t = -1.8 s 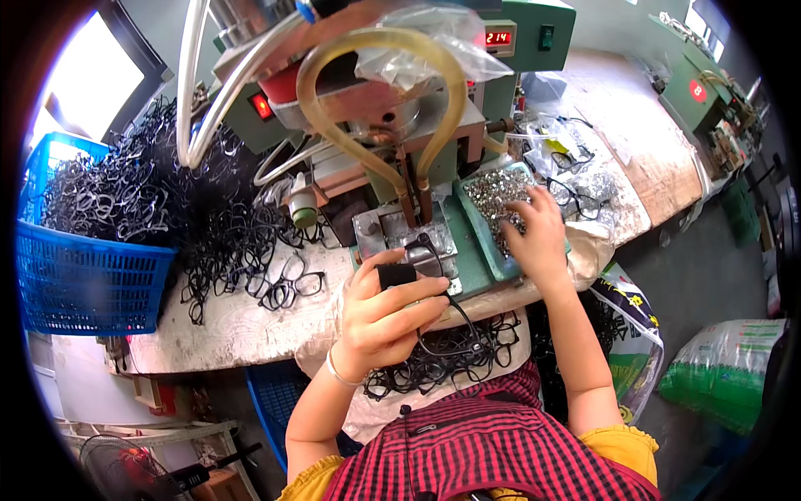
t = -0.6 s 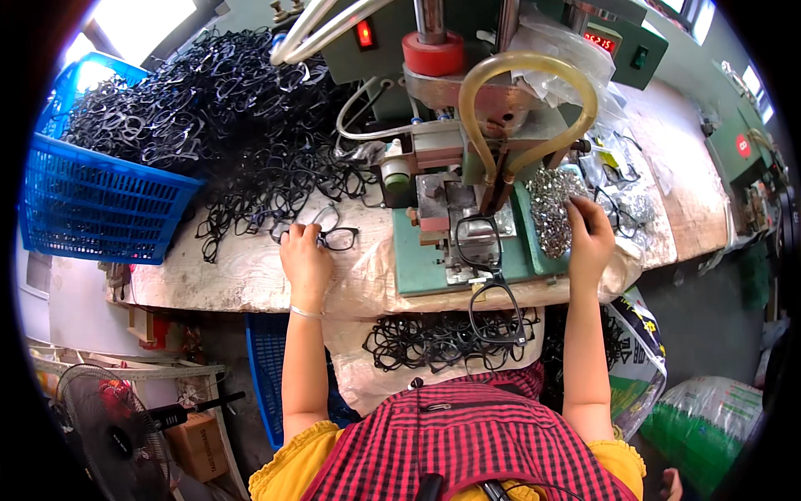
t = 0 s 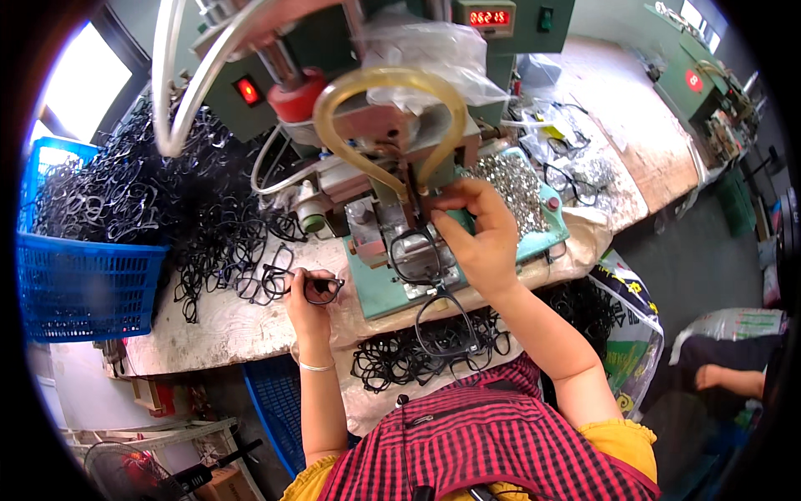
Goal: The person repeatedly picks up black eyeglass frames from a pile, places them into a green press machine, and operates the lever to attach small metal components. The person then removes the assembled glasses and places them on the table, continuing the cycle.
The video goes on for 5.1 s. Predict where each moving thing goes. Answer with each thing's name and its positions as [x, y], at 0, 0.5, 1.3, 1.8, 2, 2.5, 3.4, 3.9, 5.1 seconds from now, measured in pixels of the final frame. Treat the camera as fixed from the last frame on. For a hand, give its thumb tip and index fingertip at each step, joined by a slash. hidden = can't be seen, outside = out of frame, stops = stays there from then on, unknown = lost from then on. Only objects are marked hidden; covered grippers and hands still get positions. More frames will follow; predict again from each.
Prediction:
black eyeglass frame: [310, 287] [367, 333] [432, 291] [432, 291] [432, 291] [432, 291] hidden hidden hidden
black eyeglass frame: [278, 271] [278, 271] [278, 271] [272, 271] [267, 272] [303, 266] [438, 292] stops
black eyeglass frame: hidden hidden hidden hidden hidden [266, 285] [266, 285] [266, 285] [263, 258]
left hand: [294, 270]/[308, 272] [328, 274]/[356, 271] [383, 314]/[392, 321] [287, 277]/[277, 269] [286, 270]/[283, 268] [300, 267]/[302, 259] [441, 302]/[444, 293] [308, 314]/[302, 308] [256, 261]/[254, 252]
right hand: [435, 214]/[443, 187] [437, 241]/[440, 192] [521, 194]/[521, 186] [503, 185]/[503, 179] [554, 223]/[557, 215] [439, 222]/[445, 207] [507, 206]/[508, 199] [527, 194]/[530, 186] [438, 215]/[452, 175]

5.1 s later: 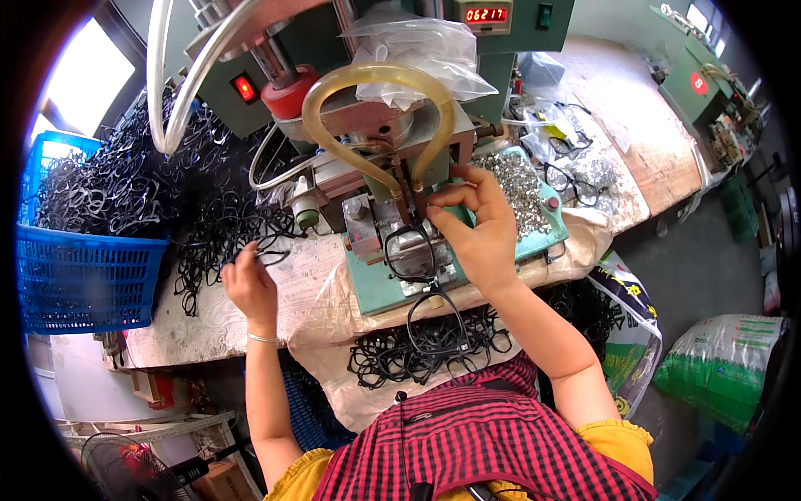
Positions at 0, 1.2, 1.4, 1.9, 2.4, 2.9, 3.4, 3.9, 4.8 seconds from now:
black eyeglass frame: [260, 254] [427, 289] [427, 289] [427, 289] [427, 289] hidden hidden hidden hidden
black eyeglass frame: hidden [252, 268] [252, 268] [280, 267] [303, 278] [411, 304] [421, 277] [430, 288] [430, 288]
left hand: [254, 257]/[252, 248] [250, 313]/[232, 299] [216, 299]/[210, 288] [281, 284]/[277, 294] [275, 272]/[291, 278] [453, 370]/[414, 353] [462, 334]/[434, 330] [231, 248]/[215, 244] [271, 249]/[279, 248]
right hand: [433, 212]/[447, 172] [537, 191]/[532, 183] [543, 191]/[541, 181] [554, 216]/[556, 207] [433, 216]/[441, 185] [429, 239]/[431, 188] [487, 213]/[492, 200] [511, 196]/[511, 187] [434, 210]/[441, 177]

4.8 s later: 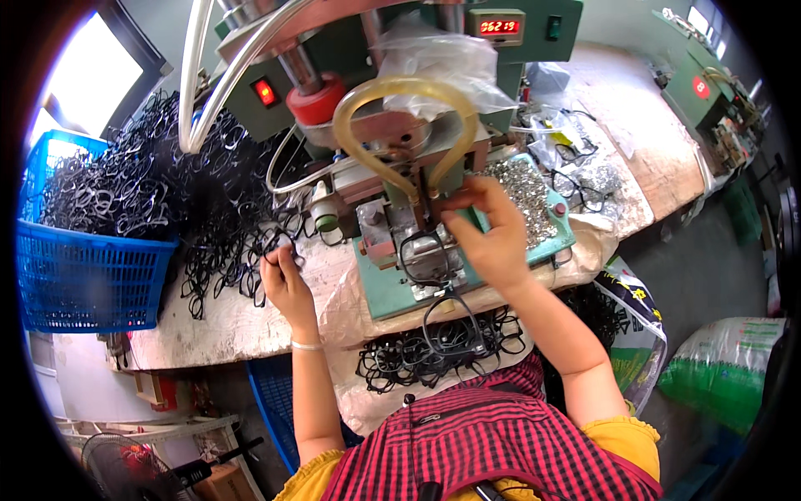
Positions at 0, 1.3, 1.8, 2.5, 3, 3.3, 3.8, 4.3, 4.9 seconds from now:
black eyeglass frame: [280, 248] [440, 293] [440, 293] [440, 293] hidden hidden hidden hidden hidden
black eyeglass frame: hidden [250, 289] [254, 284] [269, 253] [262, 249] [232, 250] [308, 249] [435, 269] [439, 290]
left hand: [283, 252]/[291, 251] [393, 326]/[378, 308] [273, 289]/[265, 294] [258, 256]/[266, 252] [246, 257]/[254, 254] [198, 266]/[215, 259] [324, 226]/[317, 265] [460, 315]/[457, 329] [441, 342]/[424, 328]
right hand: [448, 216]/[455, 184] [540, 207]/[536, 201] [521, 199]/[522, 194] [453, 219]/[458, 204] [423, 226]/[442, 186] [427, 227]/[448, 186] [423, 226]/[449, 184] [502, 185]/[504, 176] [520, 191]/[518, 183]

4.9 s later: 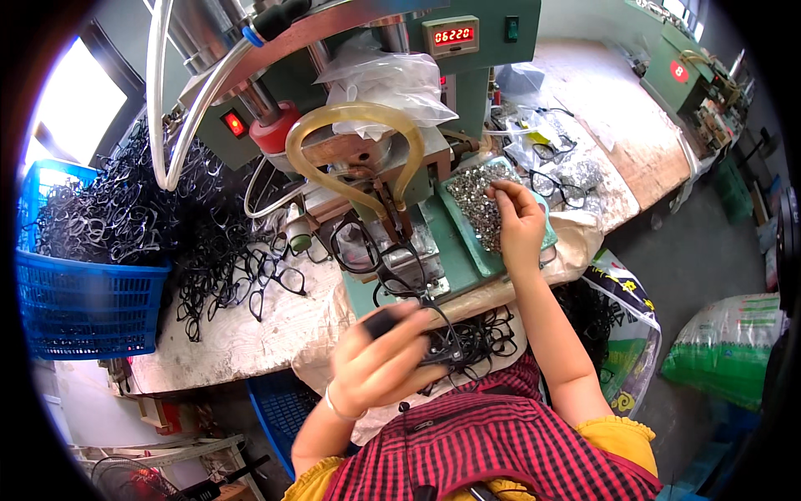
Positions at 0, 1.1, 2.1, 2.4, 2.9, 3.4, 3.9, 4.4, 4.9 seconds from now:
black eyeglass frame: [354, 243] [360, 247] [427, 315] [422, 294] [425, 302] [425, 302] [425, 302] [425, 302] hidden
black eyeglass frame: hidden hidden hidden hidden hidden hidden hidden [288, 242] [423, 301]
left hand: [425, 349]/[406, 336] [377, 270]/[358, 276] [421, 346]/[430, 338] [424, 316]/[430, 310] [380, 334]/[363, 325] [349, 201]/[343, 195] [265, 236]/[263, 230] [256, 273]/[264, 254] [429, 312]/[432, 301]
right hand: [498, 193]/[496, 186] [444, 227]/[444, 205] [513, 242]/[518, 231] [499, 206]/[503, 202] [509, 205]/[507, 200] [479, 218]/[481, 209] [418, 226]/[422, 199] [407, 235]/[416, 191] [499, 217]/[499, 208]

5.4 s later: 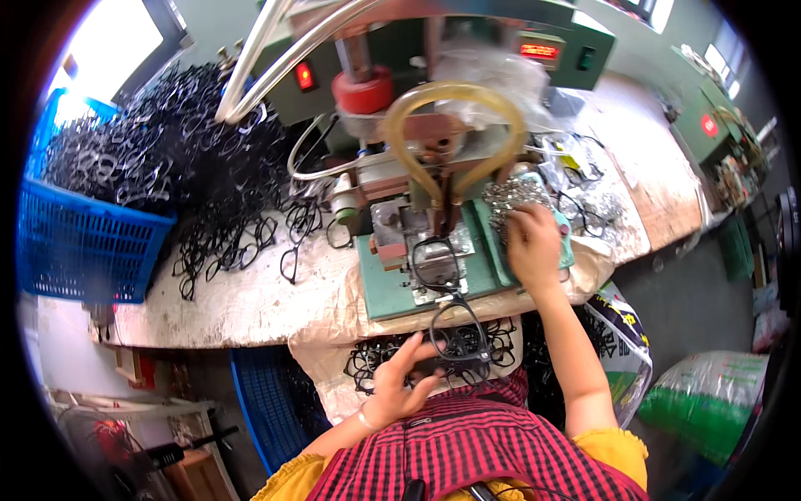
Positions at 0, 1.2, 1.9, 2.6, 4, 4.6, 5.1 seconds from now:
black eyeglass frame: [293, 250] [300, 260] [440, 313] [465, 316] [465, 316] hidden hidden
black eyeglass frame: hidden hidden hidden hidden [294, 243] [320, 250] [315, 241]
left hand: [427, 368]/[417, 336] [290, 252]/[296, 257] [431, 300]/[441, 293] [372, 319]/[352, 300] [282, 255]/[289, 242] [304, 269]/[317, 246] [288, 259]/[298, 242]
right hand: [518, 221]/[515, 216] [468, 222]/[468, 214] [485, 235]/[485, 201] [557, 204]/[550, 193] [455, 226]/[472, 189] [432, 230]/[457, 187] [448, 228]/[454, 215]

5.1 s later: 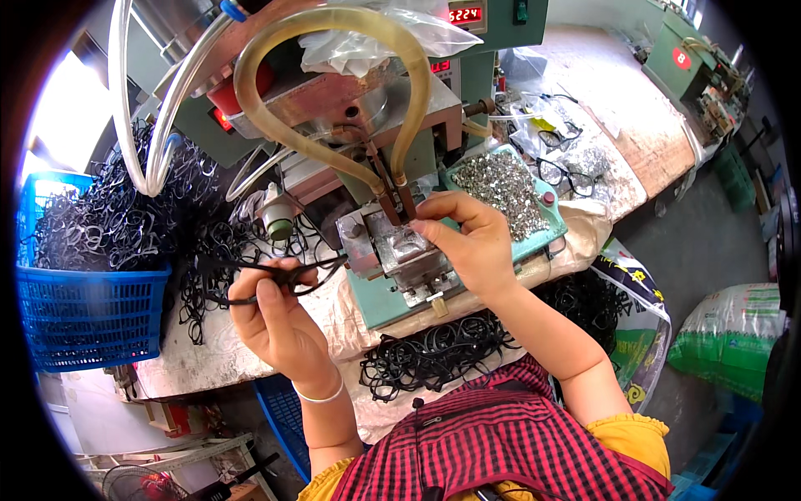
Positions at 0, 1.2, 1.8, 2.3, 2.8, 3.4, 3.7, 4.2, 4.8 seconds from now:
black eyeglass frame: [275, 274] [432, 304] [431, 299] [431, 299] [431, 299] hidden hidden hidden hidden
black eyeglass frame: hidden hidden hidden [250, 292] [301, 295] [424, 341] [424, 296] [471, 299] [471, 299]
left hand: [255, 297]/[261, 279] [437, 312]/[444, 301] [236, 300]/[226, 284] [262, 293]/[253, 287] [294, 269]/[299, 279] [405, 285]/[419, 300] [434, 274]/[450, 285] [208, 291]/[202, 290] [216, 257]/[211, 253]
right hand: [416, 226]/[419, 211] [535, 226]/[538, 208] [520, 202]/[515, 191] [542, 226]/[543, 219] [428, 223]/[434, 190] [459, 225]/[455, 198] [501, 208]/[503, 199] [532, 197]/[530, 189] [526, 196]/[527, 187]

